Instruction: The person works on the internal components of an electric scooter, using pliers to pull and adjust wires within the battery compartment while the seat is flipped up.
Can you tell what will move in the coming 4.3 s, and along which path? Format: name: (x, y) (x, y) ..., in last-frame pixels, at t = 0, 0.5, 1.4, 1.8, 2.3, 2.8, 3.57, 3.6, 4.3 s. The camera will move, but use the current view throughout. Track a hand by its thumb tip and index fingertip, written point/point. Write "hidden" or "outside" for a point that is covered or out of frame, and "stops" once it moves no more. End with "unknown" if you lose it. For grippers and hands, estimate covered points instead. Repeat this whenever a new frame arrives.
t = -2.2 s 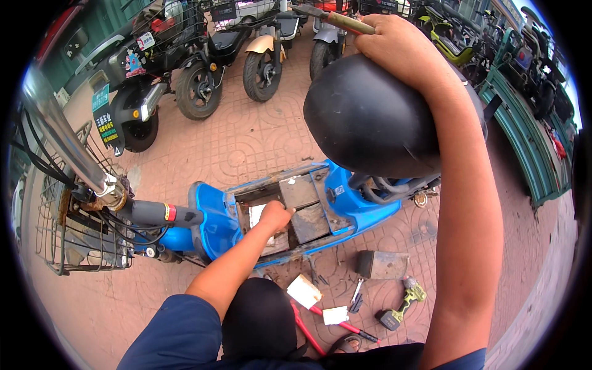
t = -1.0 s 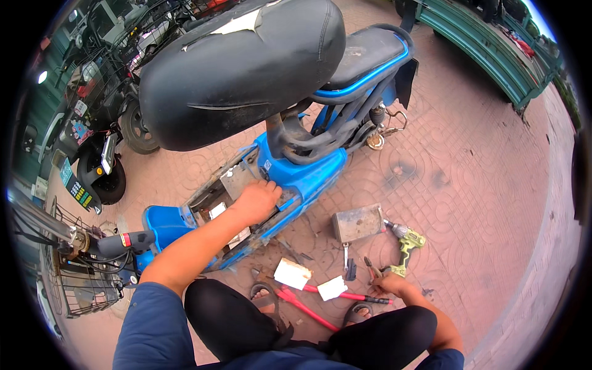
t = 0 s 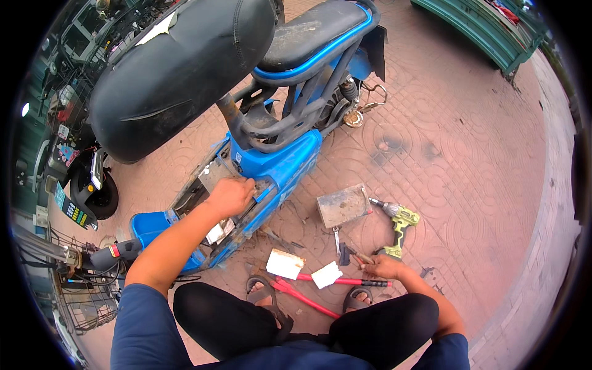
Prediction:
red and olive-handled cutting pliers: (364, 259) (354, 228) (263, 218) (260, 214) (255, 209) (255, 209) (289, 208) (294, 201) (268, 217)
left hand: (256, 193)/(250, 190) (265, 214)/(258, 208) (231, 221)/(236, 229) stops
right hand: (364, 269)/(365, 271) (360, 229)/(350, 233) (259, 218)/(255, 222) (257, 211)/(254, 218) (256, 204)/(246, 212) (252, 202)/(246, 208) (277, 202)/(284, 208) (281, 199)/(288, 205) (263, 208)/(262, 217)

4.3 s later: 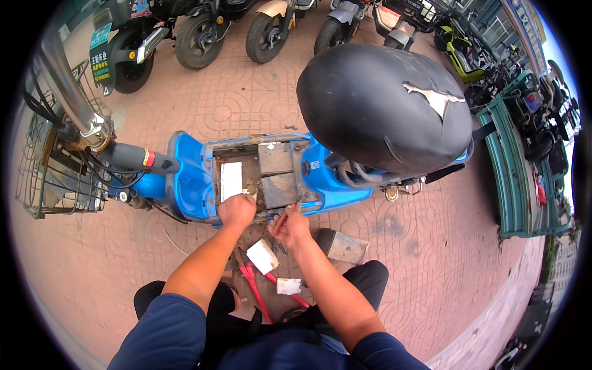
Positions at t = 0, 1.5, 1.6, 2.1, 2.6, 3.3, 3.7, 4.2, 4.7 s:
red and olive-handled cutting pliers: (286, 216) (310, 224) (296, 223) (287, 219) (325, 214) (287, 223) (290, 222) (326, 207) (294, 222)
right hand: (288, 207)/(281, 212) (305, 212)/(305, 222) (296, 212)/(291, 219) (289, 209)/(281, 214) (312, 210)/(321, 221) (287, 211)/(281, 217) (290, 208)/(284, 217) (316, 208)/(326, 217) (293, 208)/(290, 220)

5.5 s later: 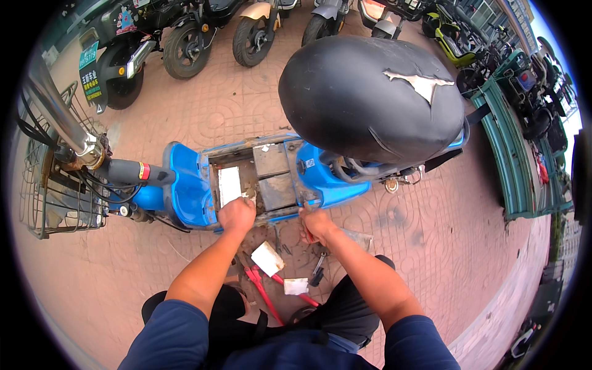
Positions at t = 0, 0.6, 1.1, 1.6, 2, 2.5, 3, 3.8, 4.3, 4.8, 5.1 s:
red and olive-handled cutting pliers: (306, 220) (302, 214) (329, 244) (324, 257) (324, 256) (322, 257) (322, 257) (320, 257) (341, 255) (470, 208) (484, 54)
left hand: (248, 199)/(244, 206) (254, 185)/(247, 183) (289, 186)/(285, 180) (287, 188)/(284, 182) (290, 186)/(283, 181) (289, 187)/(289, 181) (294, 187)/(286, 181) (295, 190)/(290, 183) (306, 190)/(288, 188) (274, 194)/(265, 183) (285, 195)/(289, 184)
right hand: (300, 210)/(300, 223) (298, 219)/(305, 221) (328, 255)/(336, 257) (325, 267)/(332, 265) (325, 267)/(332, 265) (322, 269)/(331, 267) (323, 269)/(331, 267) (323, 269)/(333, 268) (343, 266)/(348, 265) (452, 204)/(447, 191) (470, 39)/(465, 42)

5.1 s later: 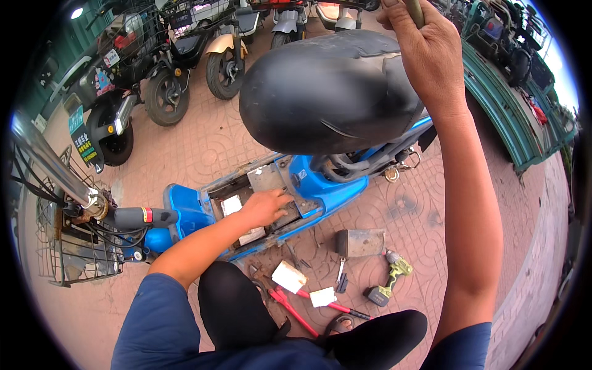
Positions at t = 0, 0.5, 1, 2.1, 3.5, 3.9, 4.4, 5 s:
red and olive-handled cutting pliers: (413, 9) (368, 15) (434, 1) (292, 231) (304, 224) (296, 227) (298, 229) (296, 232)
left hand: (285, 213)/(287, 201) (293, 196)/(296, 201) (285, 192)/(288, 196) (270, 206)/(269, 210) (271, 209)/(267, 203) (269, 207)/(268, 200) stops
right hand: (392, 1)/(392, 7) outside/(359, 12) (405, 5)/(399, 9) (290, 238)/(292, 223) (304, 233)/(298, 226) (297, 235)/(293, 229) (298, 237)/(293, 231) (298, 244)/(292, 236)

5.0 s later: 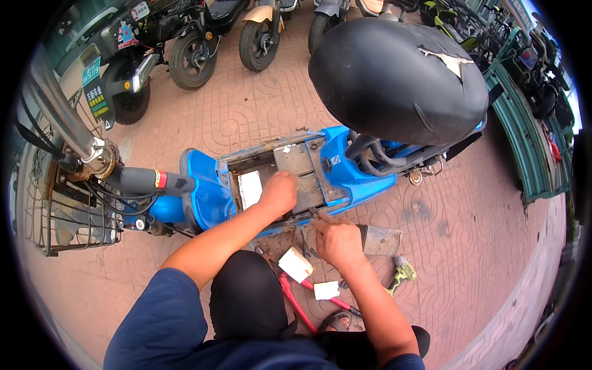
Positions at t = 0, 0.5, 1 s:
right hand: (321, 232)/(315, 222) (322, 227)/(316, 218) (327, 219)/(322, 215)

